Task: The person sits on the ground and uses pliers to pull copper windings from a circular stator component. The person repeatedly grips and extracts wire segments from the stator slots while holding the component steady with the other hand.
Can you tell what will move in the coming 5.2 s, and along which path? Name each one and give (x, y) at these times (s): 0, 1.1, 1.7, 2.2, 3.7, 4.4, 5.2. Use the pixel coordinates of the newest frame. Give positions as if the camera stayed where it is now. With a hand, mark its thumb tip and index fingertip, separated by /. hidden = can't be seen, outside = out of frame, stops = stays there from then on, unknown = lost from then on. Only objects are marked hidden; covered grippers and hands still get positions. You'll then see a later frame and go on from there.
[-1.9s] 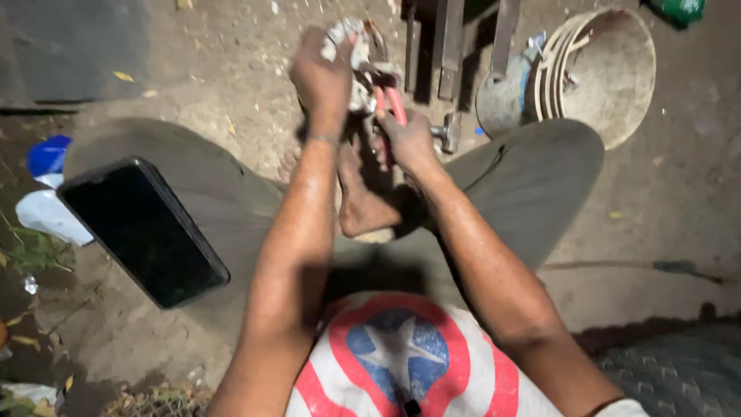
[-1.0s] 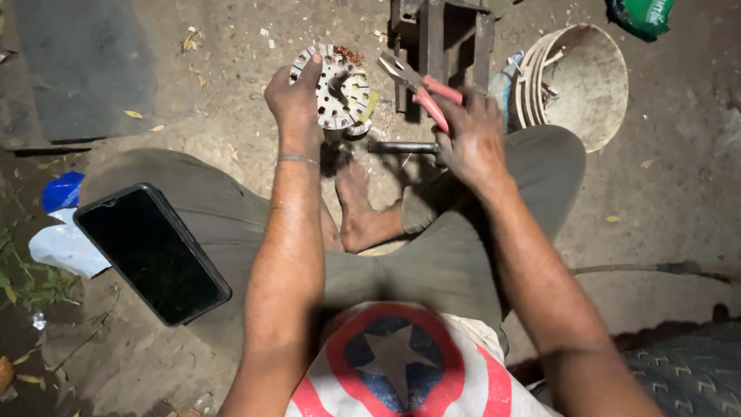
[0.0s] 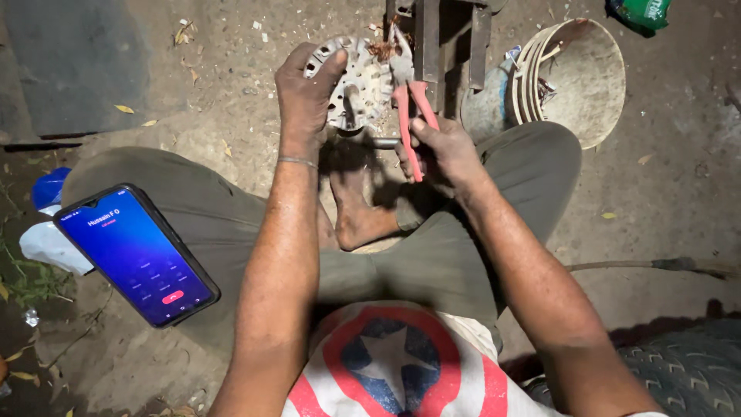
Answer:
round slotted metal stator with shaft: (350, 82) (291, 68) (315, 64) (327, 72) (330, 79) (329, 79) (327, 90)
red-handled pliers: (405, 87) (339, 101) (397, 94) (383, 102) (382, 90) (382, 104) (372, 93)
clump of copper winding wire: (381, 51) hidden (325, 26) (349, 36) (343, 39) (354, 50) hidden
left hand: (344, 56)/(336, 56) (260, 41)/(269, 62) (301, 37)/(294, 45) (325, 45)/(312, 47) (313, 46)/(308, 45) (317, 51)/(311, 49) (304, 48)/(307, 57)
right hand: (414, 122)/(412, 138) (338, 119)/(355, 122) (410, 127)/(411, 102) (404, 145)/(384, 135) (389, 130)/(407, 117) (401, 149)/(382, 132) (401, 124)/(410, 107)

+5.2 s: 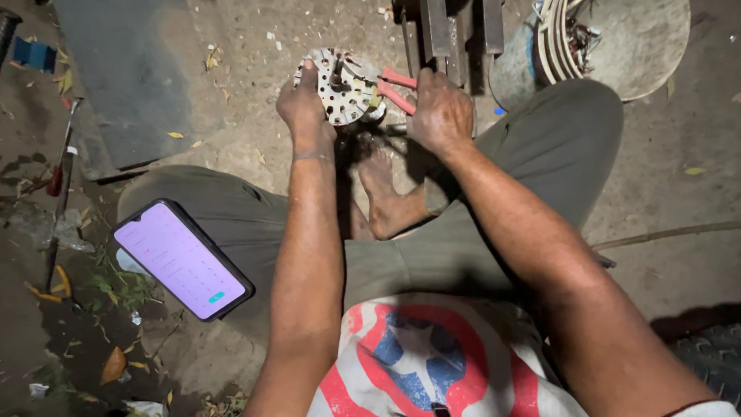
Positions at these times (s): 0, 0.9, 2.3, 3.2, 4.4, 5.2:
round slotted metal stator with shaft: (337, 87) (293, 77) (328, 73) (299, 80) (324, 62) (317, 111)
red-handled pliers: (383, 80) (375, 120) (377, 103) (377, 119) (379, 92) (375, 137)
left hand: (307, 50)/(313, 58) (255, 55)/(263, 66) (318, 49)/(307, 58) (273, 47)/(264, 64) (299, 40)/(299, 39) (281, 74)/(332, 74)
right hand: (418, 106)/(424, 87) (390, 142)/(404, 120) (400, 138)/(389, 132) (388, 144)/(400, 150) (386, 123)/(392, 112) (397, 179)/(386, 153)

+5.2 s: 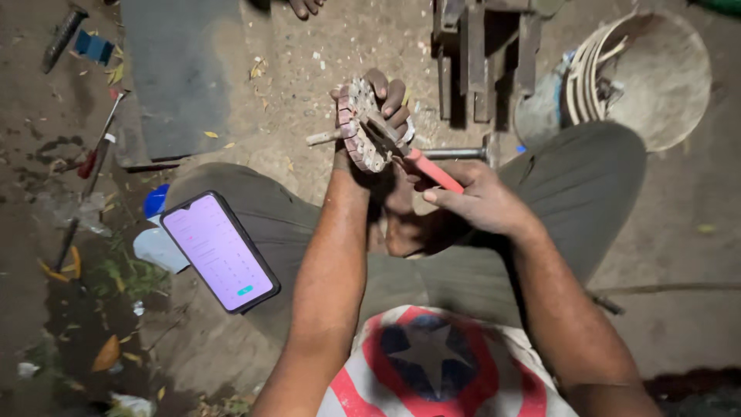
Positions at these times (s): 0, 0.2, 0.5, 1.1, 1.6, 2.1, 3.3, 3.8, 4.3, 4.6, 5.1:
round slotted metal stator with shaft: (361, 125) (361, 129) (375, 133) (390, 107) (392, 105) (344, 87) (365, 130) (377, 133) (390, 108) (361, 88) (353, 89)
red-handled pliers: (411, 155) (417, 154) (427, 156) (445, 127) (490, 100) (395, 118) (421, 154) (439, 157) (439, 124) (432, 121) (402, 125)
left hand: (334, 88)/(380, 93) (339, 88)/(386, 96) (358, 97)/(397, 104) (390, 77)/(375, 88) (386, 67)/(353, 94) (314, 61)/(323, 71) (344, 87)/(376, 95) (376, 94)/(380, 99) (387, 70)/(366, 87) (338, 57)/(340, 77) (327, 60)/(334, 78)
right hand: (428, 197)/(419, 171) (438, 197)/(430, 171) (454, 195)/(456, 172) (448, 160)/(459, 157) (477, 132)/(486, 133) (407, 136)/(412, 133) (440, 190)/(434, 174) (456, 187)/(465, 174) (443, 154)/(457, 152) (437, 150)/(448, 145) (407, 143)/(416, 137)

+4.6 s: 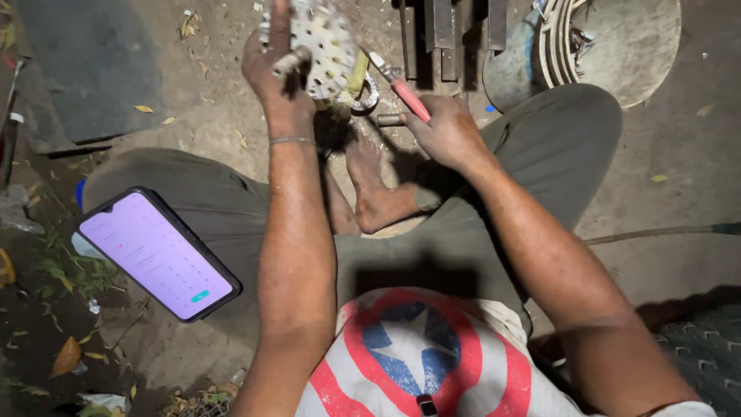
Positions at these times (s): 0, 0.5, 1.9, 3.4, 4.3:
round slotted metal stator with shaft: (313, 49) (303, 50) (347, 81) (304, 44) (331, 51)
red-handled pliers: (397, 85) (364, 89) (417, 67) (388, 138) (402, 153)
left hand: (281, 11)/(286, 36) (267, 16)/(279, 37) (338, 22)/(306, 67) (237, 15)/(272, 12) (279, 16)/(301, 51)
right hand: (404, 119)/(416, 112) (371, 109)/(381, 101) (427, 110)/(429, 76) (401, 149)/(408, 140) (367, 103)/(370, 98)

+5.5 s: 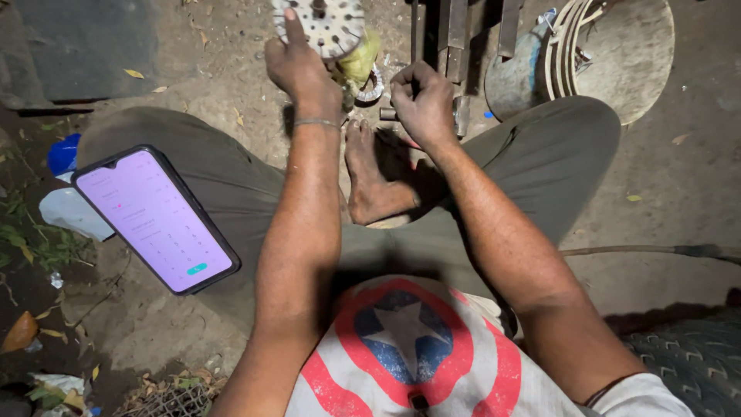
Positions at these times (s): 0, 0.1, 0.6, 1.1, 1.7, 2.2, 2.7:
round slotted metal stator with shaft: (320, 16) (304, 9) outside (340, 3) outside outside (358, 45)
left hand: (281, 2)/(293, 32) (268, 3)/(282, 27) outside/(280, 27) outside/(308, 32) outside/(282, 12) outside/(291, 14) (338, 19)/(322, 46)
right hand: (396, 85)/(397, 84) (395, 84)/(397, 82) (377, 42)/(382, 17) (354, 43)/(360, 37) (384, 44)/(384, 47) (378, 43)/(380, 34) (370, 25)/(384, 17)

